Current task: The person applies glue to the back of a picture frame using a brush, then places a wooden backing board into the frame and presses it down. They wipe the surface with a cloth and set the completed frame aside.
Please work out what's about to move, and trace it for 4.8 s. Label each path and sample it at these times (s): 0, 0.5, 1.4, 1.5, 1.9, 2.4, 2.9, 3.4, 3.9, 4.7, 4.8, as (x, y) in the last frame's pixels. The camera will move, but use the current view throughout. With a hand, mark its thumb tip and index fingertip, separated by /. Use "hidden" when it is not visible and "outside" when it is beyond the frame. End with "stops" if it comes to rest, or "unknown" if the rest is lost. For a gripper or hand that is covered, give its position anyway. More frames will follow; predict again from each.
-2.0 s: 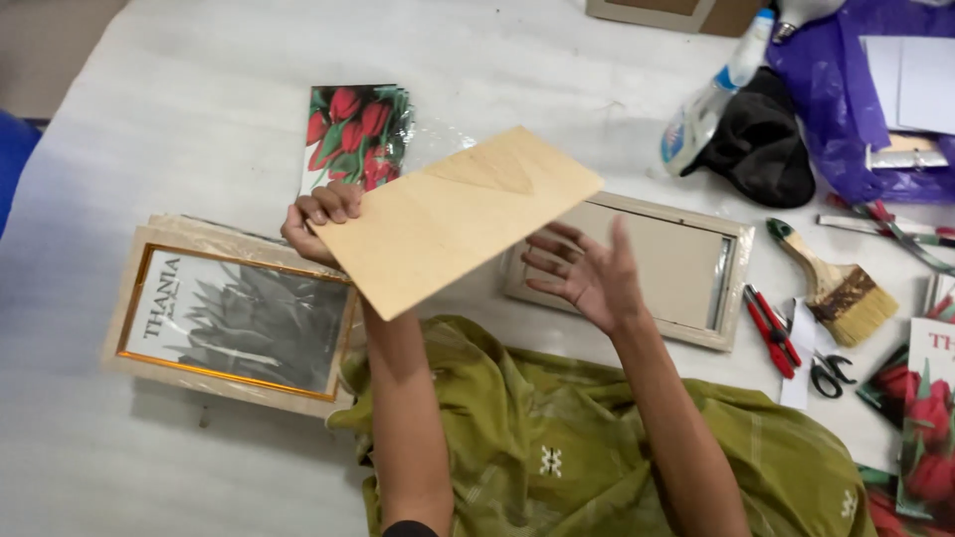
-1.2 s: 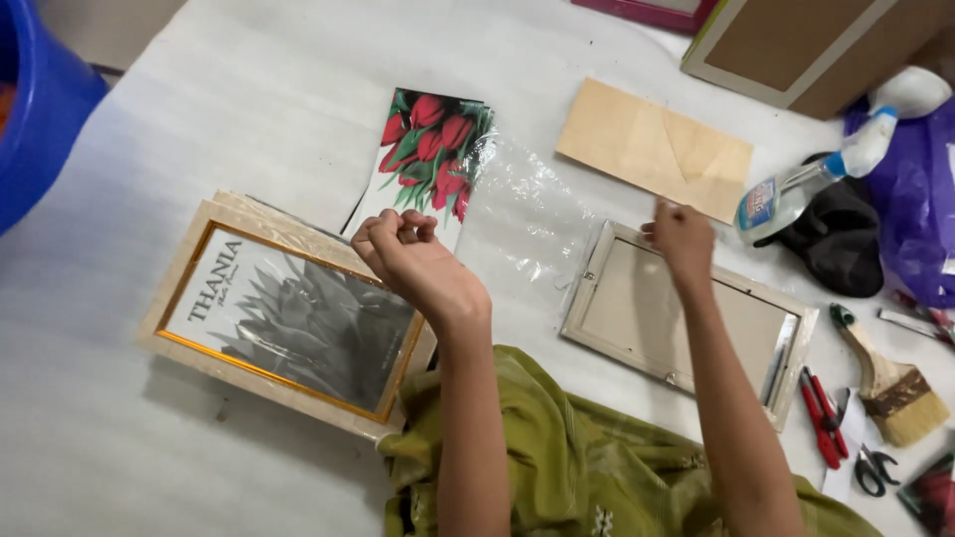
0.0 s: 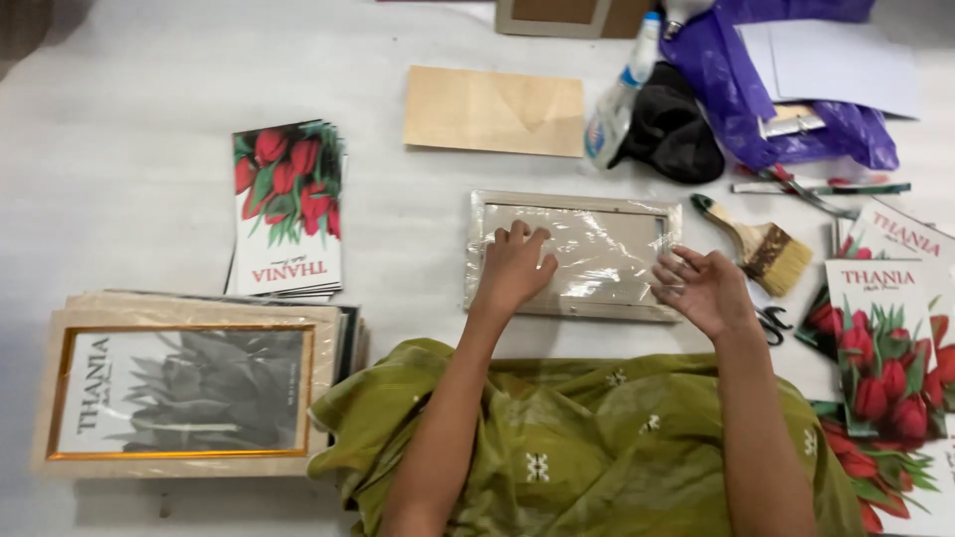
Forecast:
light wooden backing board: (494, 112) (494, 112) (442, 91) (440, 101) (567, 211) (567, 242) (562, 247) stops
clear plastic sheet: (573, 254) (579, 234) (577, 227) (579, 236) hidden hidden hidden hidden hidden hidden hidden
left hand: (550, 259)/(544, 240) (561, 274)/(563, 259) (365, 102)/(355, 102) (353, 114)/(345, 118) (478, 229)/(466, 234) (474, 233)/(451, 221) (498, 238)/(463, 219) (500, 239)/(460, 212) (554, 244)/(549, 206) (561, 299)/(575, 235) (559, 300)/(579, 241)
right hand: (700, 262)/(681, 249) (671, 254)/(686, 246) (612, 259)/(610, 242) (634, 237)/(628, 231) (669, 224)/(680, 206) (656, 242)/(670, 226) (638, 255)/(668, 231) (653, 259)/(663, 236) (612, 232)/(633, 202) (600, 303)/(603, 242) (604, 297)/(605, 247)

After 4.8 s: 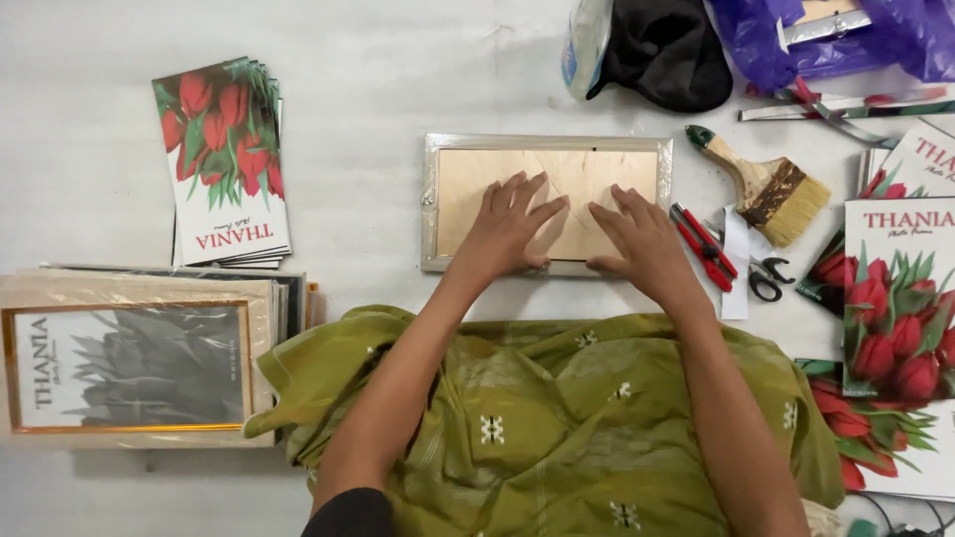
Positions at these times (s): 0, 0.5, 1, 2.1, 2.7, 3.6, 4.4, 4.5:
light wooden backing board: (546, 204) (543, 210) (535, 204) (534, 205) (535, 196) (541, 187) stops
left hand: (541, 267)/(562, 201) (563, 260)/(560, 196) (557, 264)/(568, 207) (582, 250)/(565, 206) (584, 242)/(595, 208) (596, 238)/(592, 209) (592, 236)/(597, 214) (590, 239)/(586, 197)
right hand: (589, 264)/(592, 208) (591, 195)/(603, 165) (598, 242)/(605, 197) (603, 250)/(594, 223) (600, 251)/(615, 213) (612, 239)/(660, 207) (613, 240)/(654, 197) (613, 240)/(649, 207)

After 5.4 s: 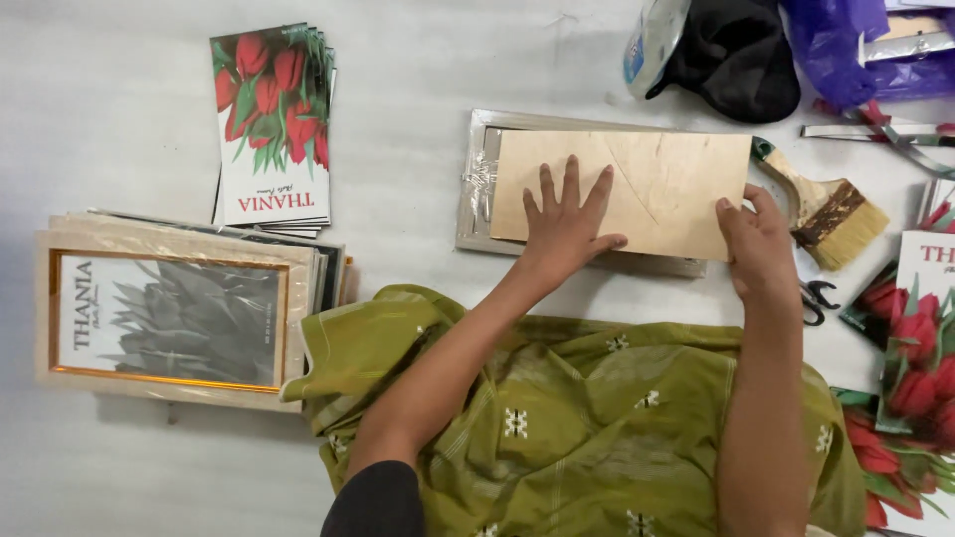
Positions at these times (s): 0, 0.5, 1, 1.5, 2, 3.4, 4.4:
light wooden backing board: (618, 192) (664, 175) (727, 123) (610, 181) (604, 200) (587, 206) (582, 204)
left hand: (626, 240)/(606, 168) (598, 189)/(568, 141) (596, 229)/(573, 185) (636, 324)/(610, 322) (543, 207)/(542, 135) (595, 220)/(606, 182) (595, 220)/(607, 181)
right hand: (726, 207)/(723, 190) (781, 195)/(793, 180) (841, 193)/(836, 168) (720, 196)/(726, 179) (694, 219)/(700, 208) (677, 166)/(679, 137) (677, 158)/(667, 138)

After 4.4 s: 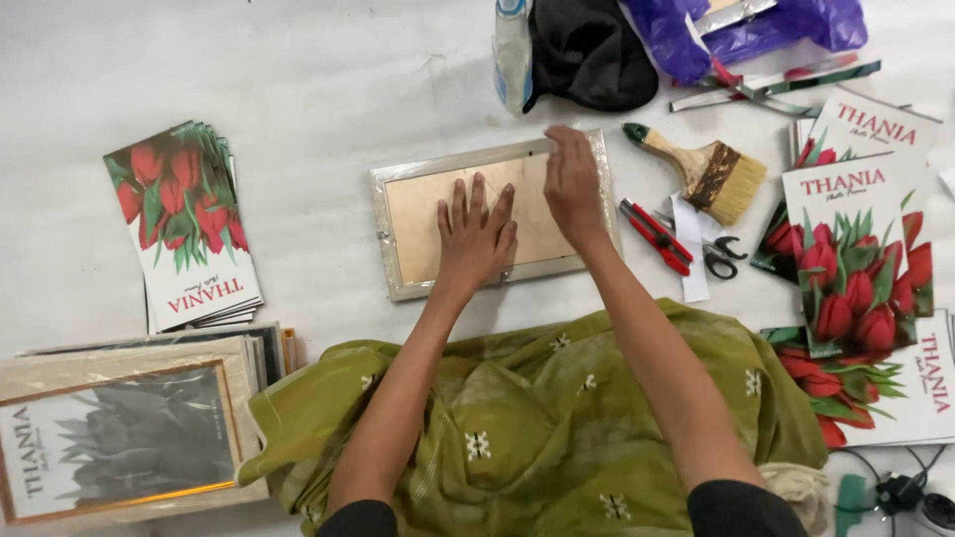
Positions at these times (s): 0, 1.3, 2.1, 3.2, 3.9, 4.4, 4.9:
left hand: (512, 227)/(512, 189) (591, 177)/(562, 153) (583, 187)/(566, 142) (583, 183)/(564, 149) (601, 179)/(570, 152) (591, 188)/(572, 152) (599, 182)/(586, 143)
right hand: (558, 152)/(544, 137) (612, 209)/(605, 188) (597, 223)/(606, 196) (606, 215)/(603, 195) (597, 224)/(606, 199) (634, 196)/(625, 189) (600, 244)/(597, 249)

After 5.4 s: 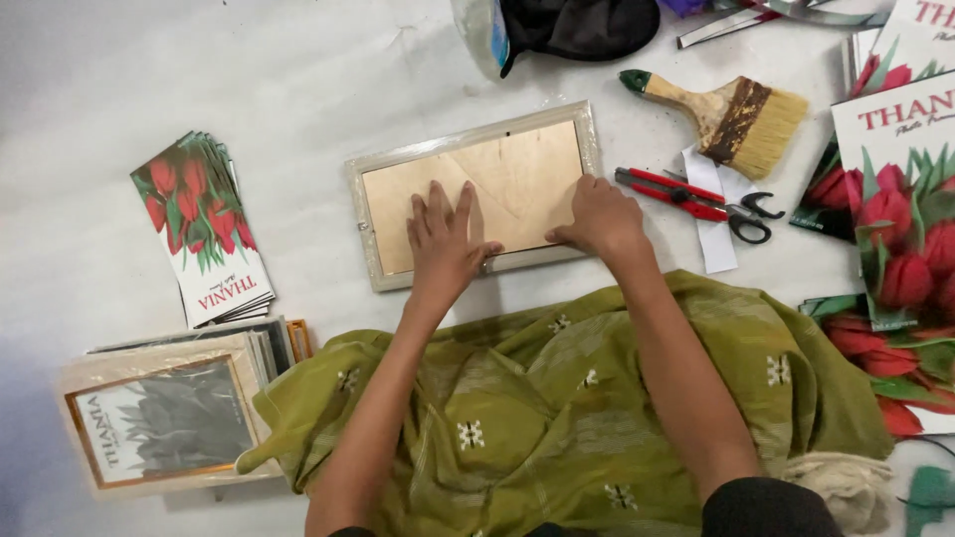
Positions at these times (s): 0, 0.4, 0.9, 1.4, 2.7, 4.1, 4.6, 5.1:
red utility knife: (671, 192) (671, 192) (671, 192) (671, 192) (671, 192) (671, 192) (679, 185) (610, 224)
left hand: (504, 246)/(468, 186) (502, 241)/(472, 182) (510, 247)/(492, 185) (530, 270)/(511, 185) (527, 250)/(515, 174) (511, 227)/(510, 168) (510, 226)/(505, 166) (520, 223)/(515, 164)
right hand: (549, 237)/(589, 198) (559, 225)/(581, 200) (559, 188)/(571, 155) (552, 132)/(564, 129) (577, 114)/(584, 118) (586, 253)/(598, 221) (674, 193)/(693, 164) (607, 233)/(610, 217)

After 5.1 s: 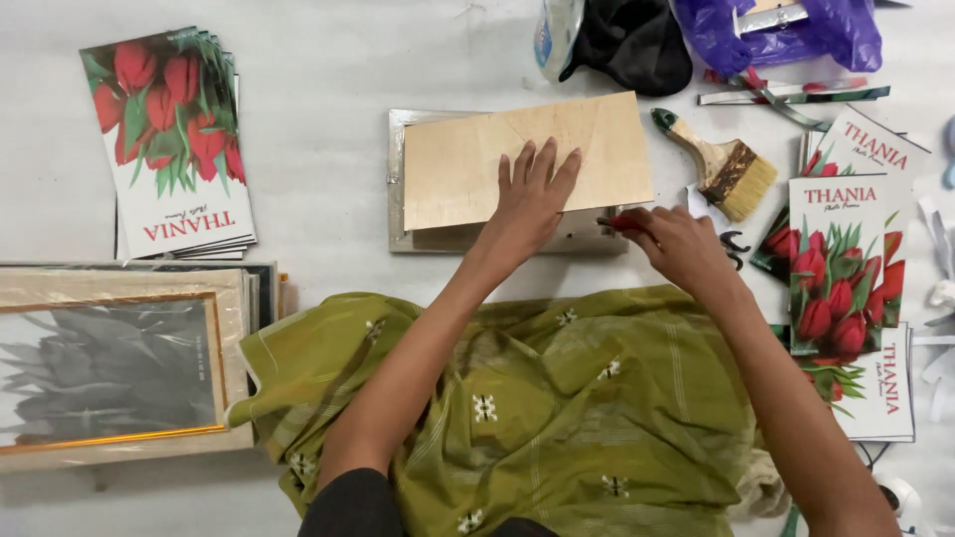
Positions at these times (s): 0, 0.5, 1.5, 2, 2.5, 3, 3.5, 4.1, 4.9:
light wooden backing board: (527, 164) (526, 164) (525, 162) (520, 163) (521, 165) (519, 163) (522, 161) (532, 153) (547, 128)
beige picture frame: (509, 183) (509, 183) (502, 180) (497, 178) (495, 181) (490, 181) (492, 182) (504, 183) (513, 188)
red utility knife: (630, 225) (618, 218) (587, 223) (598, 218) (596, 227) (596, 239) (596, 255) (607, 245) (672, 216)
left hand: (550, 209)/(575, 152) (550, 208)/(573, 155) (557, 204)/(576, 156) (554, 203)/(572, 157) (557, 203)/(572, 158) (554, 193)/(570, 155) (555, 192)/(570, 152) (560, 190)/(582, 142) (566, 178)/(584, 115)
right hand: (632, 231)/(631, 220) (620, 212)/(628, 207) (583, 248)/(609, 232) (575, 255)/(583, 225) (562, 263)/(579, 230) (560, 263)/(576, 241) (569, 251)/(575, 246) (589, 250)/(611, 221) (569, 271)/(566, 249)

